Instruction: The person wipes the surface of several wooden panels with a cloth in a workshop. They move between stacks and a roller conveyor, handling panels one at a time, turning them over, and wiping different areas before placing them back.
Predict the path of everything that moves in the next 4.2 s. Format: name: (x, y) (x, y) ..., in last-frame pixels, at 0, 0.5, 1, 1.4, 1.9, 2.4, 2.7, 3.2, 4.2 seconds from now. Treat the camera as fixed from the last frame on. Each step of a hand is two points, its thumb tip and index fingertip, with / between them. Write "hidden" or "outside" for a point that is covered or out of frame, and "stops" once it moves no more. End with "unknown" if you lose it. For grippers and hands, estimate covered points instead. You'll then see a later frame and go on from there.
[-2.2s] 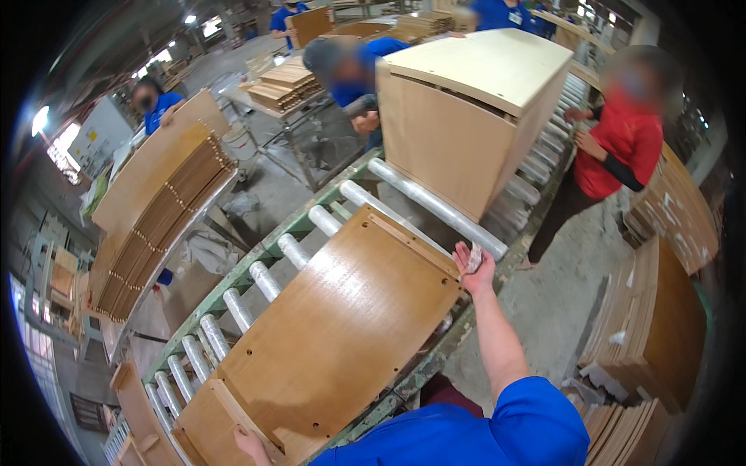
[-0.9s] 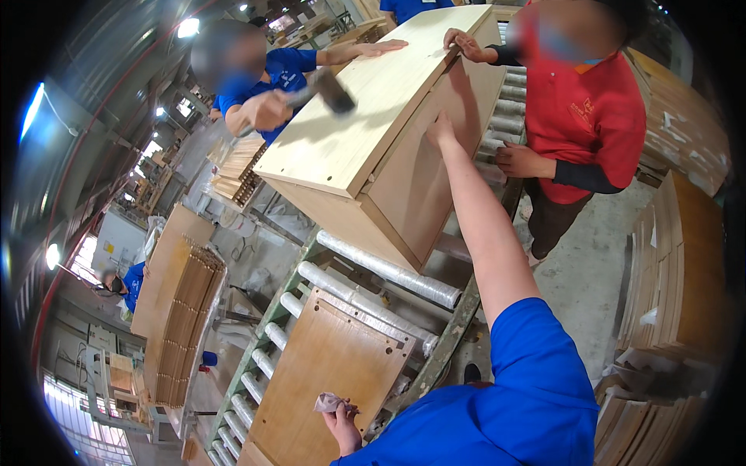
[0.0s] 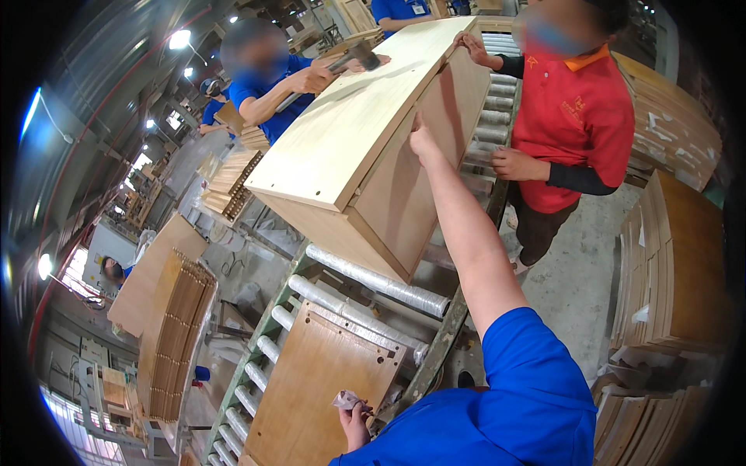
small pale pink cloth: (347, 401) (350, 403) (333, 411) (352, 413) (359, 416) (346, 409) (351, 404) (335, 396) (350, 307)
left hand: (358, 404)/(354, 398) (360, 406)/(354, 401) (343, 413)/(337, 407) (363, 415)/(357, 408) (369, 417)/(365, 412) (352, 417)/(350, 408) (354, 421)/(353, 408) (338, 409)/(335, 408) (353, 379)/(342, 366)
right hand: (412, 133)/(422, 107) (431, 142)/(436, 110) (433, 317)/(419, 313) (439, 334)/(439, 334) (440, 335)/(440, 329) (402, 392)/(390, 384) (358, 405)/(354, 392) (341, 406)/(336, 388) (347, 298)/(344, 301)

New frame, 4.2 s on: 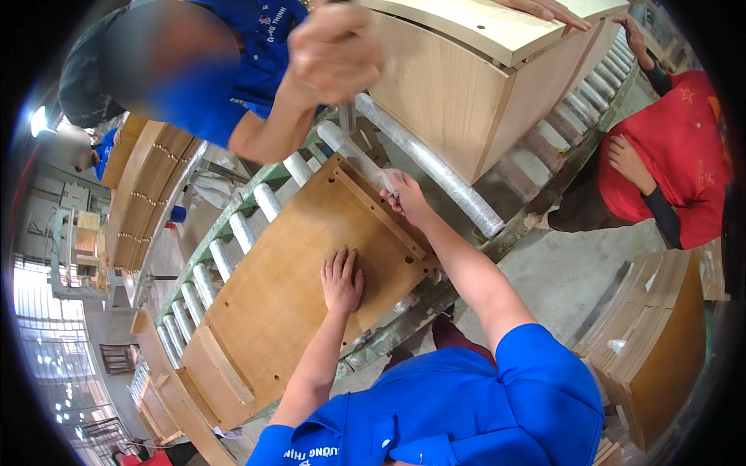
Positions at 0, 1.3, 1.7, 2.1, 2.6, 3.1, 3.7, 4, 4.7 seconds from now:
small pale pink cloth: (390, 184) (345, 150) (346, 151) (349, 147) (347, 145) (346, 146) (359, 163) (347, 161) (388, 202)
right hand: (393, 173)/(384, 174) (342, 144)/(350, 147) (342, 146)/(351, 147) (344, 144)/(352, 144) (342, 145)/(350, 144) (340, 144)/(349, 144) (355, 158)/(358, 157) (342, 163)/(350, 162) (386, 207)/(392, 205)

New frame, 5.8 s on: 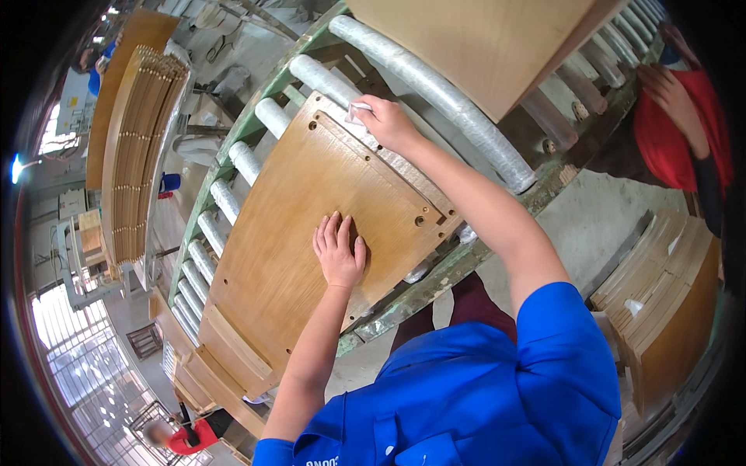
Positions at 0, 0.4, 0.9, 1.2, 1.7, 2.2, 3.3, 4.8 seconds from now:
small pale pink cloth: (358, 112) (341, 115) (374, 133) (333, 89) (324, 86) (346, 103) (429, 161) (292, 278)
varnished wooden panel with cleats: (291, 239) (291, 239) (291, 239) (291, 239) (291, 239) (291, 239) (291, 239) (290, 279)
left hand: (359, 238)/(347, 218) (361, 239)/(350, 218) (360, 240)/(349, 220) (363, 239)/(352, 219) (366, 238)/(353, 216) (365, 236)/(353, 216) (363, 233)/(350, 215) (247, 330)/(237, 326)
right hand: (355, 110)/(352, 106) (337, 119)/(350, 118) (370, 135)/(376, 131) (325, 89)/(331, 84) (315, 88)/(326, 82) (338, 104)/(351, 101) (423, 163)/(431, 163) (284, 277)/(285, 267)

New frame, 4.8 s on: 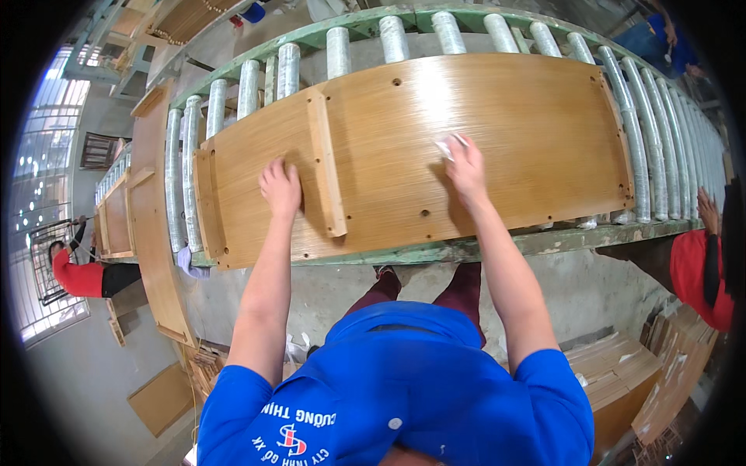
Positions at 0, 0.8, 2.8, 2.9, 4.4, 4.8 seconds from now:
small pale pink cloth: (449, 146) (341, 90) (337, 101) (338, 96) (457, 248) (442, 245)
left hand: (293, 169)/(281, 156) (305, 180)/(289, 163) (303, 177)/(287, 160) unknown
right hand: (450, 138)/(446, 131) (336, 88)/(346, 90) (337, 108)/(342, 109) (334, 100)/(341, 103) (466, 241)/(454, 229) (450, 239)/(429, 237)

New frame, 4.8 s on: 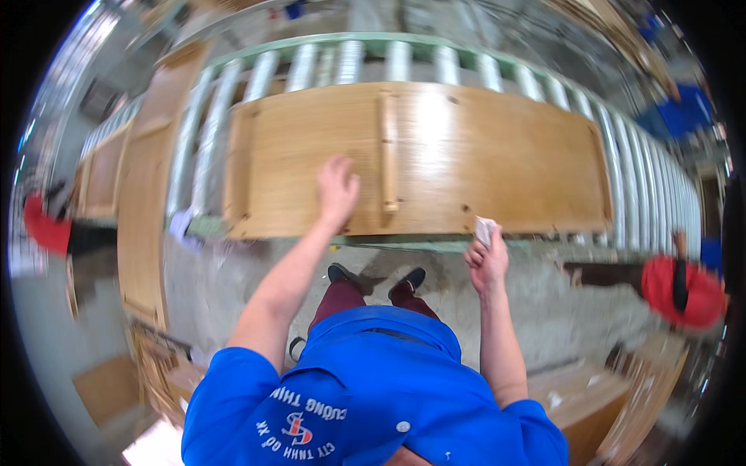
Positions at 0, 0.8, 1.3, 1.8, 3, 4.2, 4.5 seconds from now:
small pale pink cloth: (485, 231) (249, 201) (252, 228) (263, 231) (367, 232) (480, 232) (478, 230)
left hand: (353, 180)/(349, 164) (257, 329)/(259, 325) (260, 317)/(265, 313) (250, 319)/(253, 316) (265, 286)/(270, 282) (356, 241)/(360, 202) (359, 239)/(363, 200)
right hand: (492, 226)/(474, 223) (244, 199)/(250, 197) (248, 224)/(257, 223) (260, 225)/(269, 228) (365, 224)/(371, 232) (482, 227)/(482, 235) (482, 225)/(482, 233)

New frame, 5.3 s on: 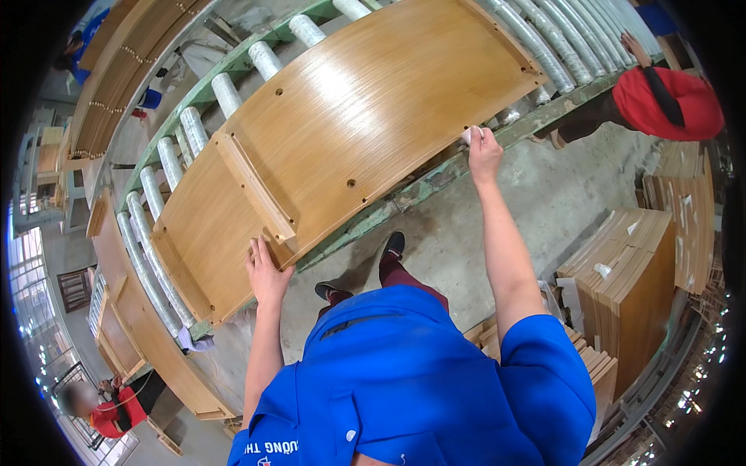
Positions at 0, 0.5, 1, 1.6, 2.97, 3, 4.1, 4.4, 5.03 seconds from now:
small pale pink cloth: (471, 135) (480, 125) (517, 101) (542, 87) (559, 241) (562, 244) (639, 243) (651, 239) (668, 240)
varnished wooden panel with cleats: (326, 134) (326, 134) (326, 134) (326, 134) (431, 64) (437, 62) (553, 26) (553, 26) hidden
left hand: (290, 268)/(262, 238) (287, 272)/(259, 239) (286, 275)/(257, 242) (285, 279)/(257, 248) (421, 182)/(409, 137) (429, 176)/(418, 131) (634, 244)/(628, 240) (650, 231)/(647, 226) (666, 236)/(663, 232)
right hand: (473, 125)/(474, 134) (483, 116)/(486, 126) (521, 93)/(521, 105) (546, 81)/(545, 90) (563, 245)/(561, 246) (565, 248)/(563, 248) (640, 246)/(642, 238) (650, 243)/(651, 239) (670, 244)/(670, 240)

